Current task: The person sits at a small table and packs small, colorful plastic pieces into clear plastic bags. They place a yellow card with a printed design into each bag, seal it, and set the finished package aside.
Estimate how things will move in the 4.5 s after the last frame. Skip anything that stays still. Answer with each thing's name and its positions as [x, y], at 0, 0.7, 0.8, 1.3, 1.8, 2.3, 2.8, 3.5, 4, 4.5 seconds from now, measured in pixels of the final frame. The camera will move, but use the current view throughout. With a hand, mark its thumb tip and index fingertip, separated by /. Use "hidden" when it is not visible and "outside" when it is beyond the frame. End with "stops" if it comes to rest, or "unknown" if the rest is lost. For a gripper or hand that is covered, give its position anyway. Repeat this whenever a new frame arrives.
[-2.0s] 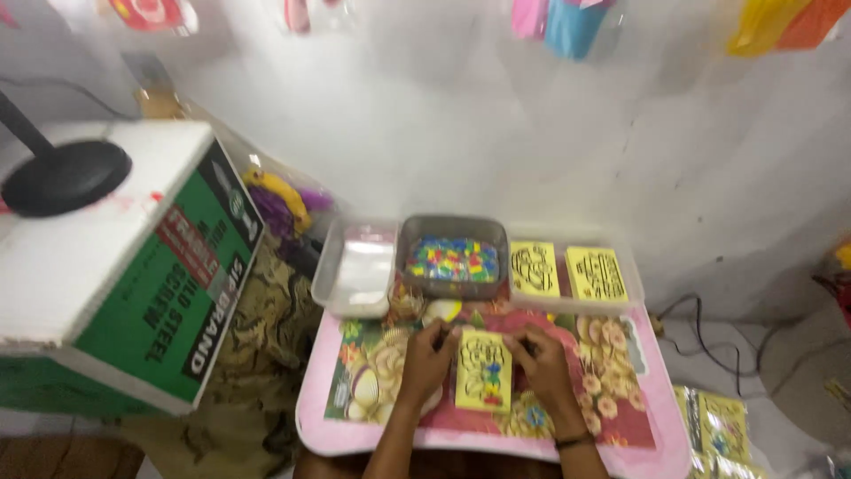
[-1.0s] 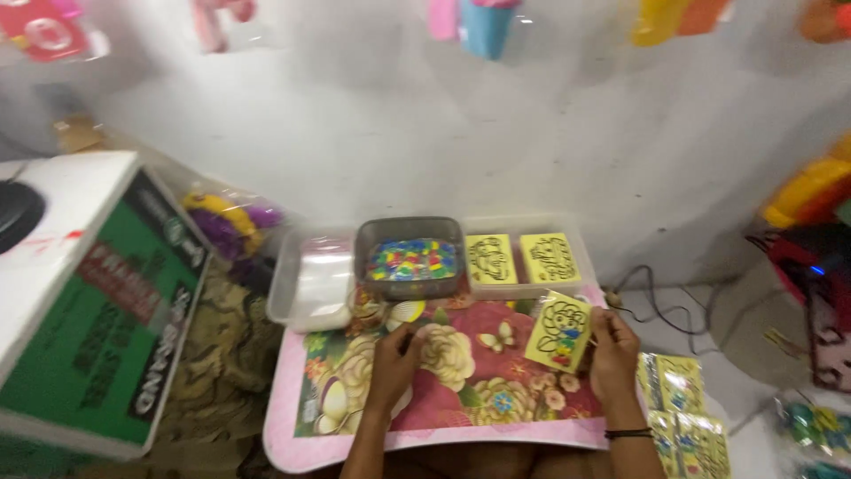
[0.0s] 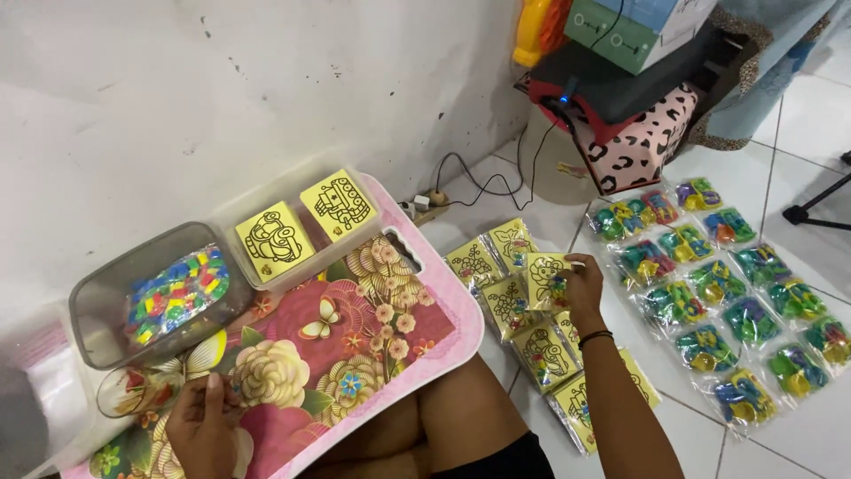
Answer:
bagged yellow flower card with colorful pieces: [549, 281] [499, 267] [494, 270] [494, 277] [490, 277] [469, 304] stops
left hand: [211, 377]/[224, 385] [235, 379]/[247, 388] [235, 378]/[247, 389] [236, 376]/[250, 391] [238, 375]/[254, 388] [233, 382]/[242, 401] [219, 390]/[235, 411] [76, 382]/[75, 374] [134, 372]/[113, 375] [58, 375]/[49, 378]
right hand: [562, 274]/[566, 259] [507, 257]/[512, 244] [506, 259]/[506, 244] [508, 279]/[507, 257] [501, 296]/[497, 274] [506, 237]/[508, 221] [281, 354]/[273, 356] [283, 333]/[283, 334] stops

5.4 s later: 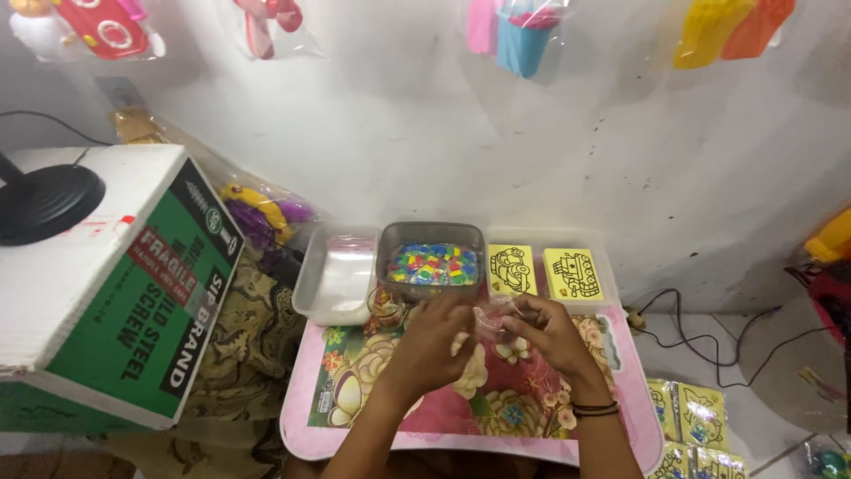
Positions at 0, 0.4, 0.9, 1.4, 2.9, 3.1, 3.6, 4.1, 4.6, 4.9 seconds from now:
clear plastic bag: [489, 321] [480, 330] [480, 326] [477, 331] [470, 322] [471, 324] [460, 320] stops
yellow card with tank drawing: [572, 274] [572, 274] [572, 274] [572, 274] [572, 274] [568, 259] [567, 257] [544, 301] [520, 314] [532, 317]
left hand: [472, 338]/[469, 334] [455, 329]/[459, 312] [447, 327]/[443, 348] [445, 328]/[433, 352] [441, 323]/[447, 336] [440, 323]/[446, 340] [436, 322]/[439, 342] [425, 316]/[434, 332] stops
right hand: [500, 321]/[498, 313] [519, 315]/[518, 310] [515, 320]/[512, 326] [510, 332]/[501, 320] [564, 282]/[570, 282] [562, 272]/[567, 267] [584, 265]/[582, 243] [571, 315]/[562, 309] [545, 329]/[540, 303] [533, 325]/[560, 302]

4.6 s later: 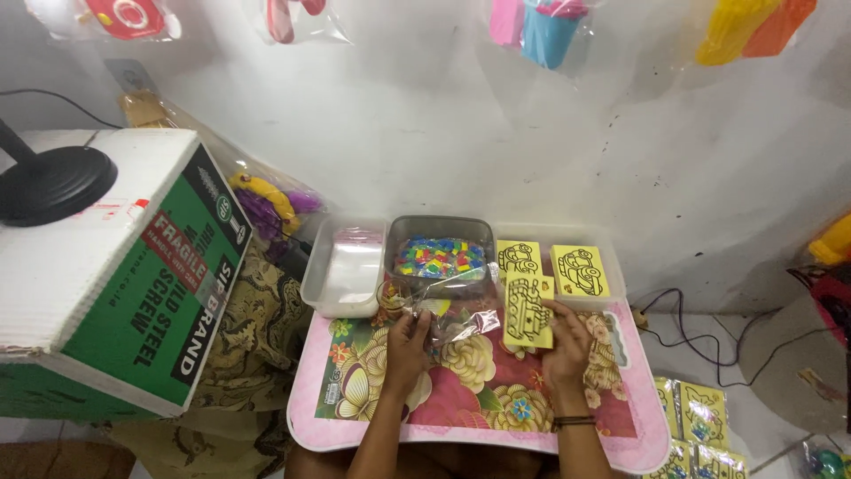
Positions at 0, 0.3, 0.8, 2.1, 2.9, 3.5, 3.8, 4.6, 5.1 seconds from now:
clear plastic bag: [460, 311] [464, 313] [468, 314] [481, 332] [484, 328] [469, 324] [466, 316] stops
yellow card with tank drawing: [528, 311] [540, 315] [542, 318] [500, 331] [484, 328] [457, 326] [448, 315] [442, 307] [447, 317]
small packet of colorful pieces: hidden hidden hidden hidden hidden hidden hidden [443, 254] [530, 268]
left hand: [428, 312]/[437, 321] [428, 313]/[436, 324] [434, 315]/[440, 327] [450, 324]/[462, 330] [460, 333]/[456, 325] [458, 332]/[452, 324] [448, 325]/[446, 308] stops
right hand: [552, 326]/[547, 301] [540, 323]/[567, 300] [549, 317]/[564, 300] [515, 324]/[532, 299] [513, 325]/[517, 308] [495, 334]/[494, 319] [526, 297]/[520, 298] [455, 256]/[440, 254] [540, 279]/[532, 265]

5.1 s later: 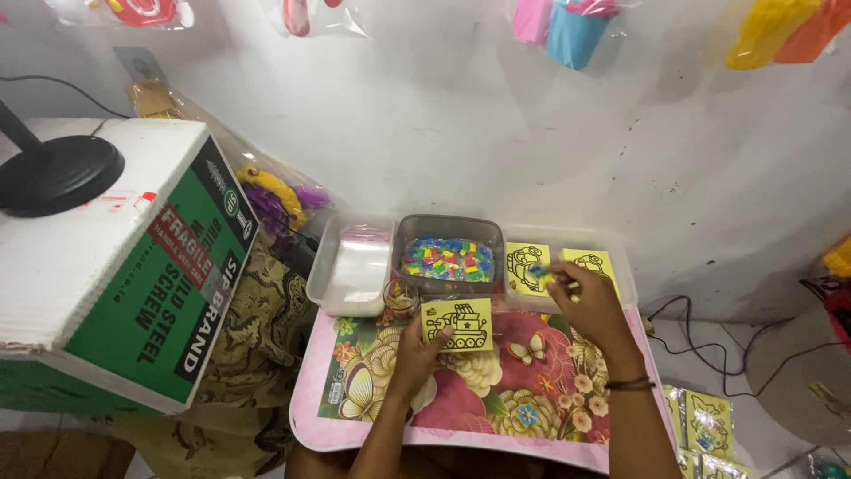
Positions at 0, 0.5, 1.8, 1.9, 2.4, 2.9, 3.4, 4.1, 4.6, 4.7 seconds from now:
clear plastic bag: [468, 325] [467, 330] [475, 342] [476, 342] [475, 348] [479, 348] [477, 346] [471, 342] [463, 348] [464, 346]
yellow card with tank drawing: [457, 325] [456, 330] [465, 341] [466, 342] [464, 347] [470, 347] [469, 346] stops
small packet of colorful pieces: [540, 274] [520, 331] [479, 325] [479, 325] [468, 332] [463, 329] [454, 324] hidden hidden hidden
left hand: [451, 327]/[448, 311] [450, 329]/[445, 319] [457, 336]/[460, 323] [456, 337]/[461, 328] [452, 325]/[460, 333] [457, 330]/[463, 337] [452, 326]/[464, 331] [442, 321]/[451, 324] [448, 325]/[457, 334] [444, 330]/[451, 335]
right hand: [550, 286]/[542, 270] [532, 326]/[519, 316] [493, 332]/[494, 305] [492, 331]/[490, 298] [477, 331]/[477, 316] [489, 320]/[475, 310] [473, 321]/[478, 314] [425, 316]/[413, 292] [408, 317]/[409, 302] [408, 314]/[412, 301]

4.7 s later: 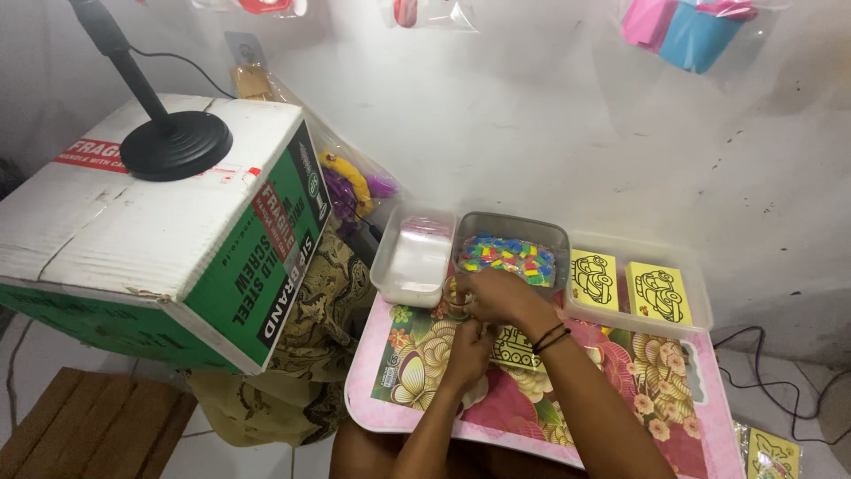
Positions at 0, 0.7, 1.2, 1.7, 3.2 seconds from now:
small thin stick: hidden [478, 278] [659, 335] [620, 346] [633, 351]
right hand: [464, 310]/[468, 297] [486, 289]/[478, 283] [648, 328]/[644, 328] [610, 348]/[611, 345] [617, 349]/[623, 345]

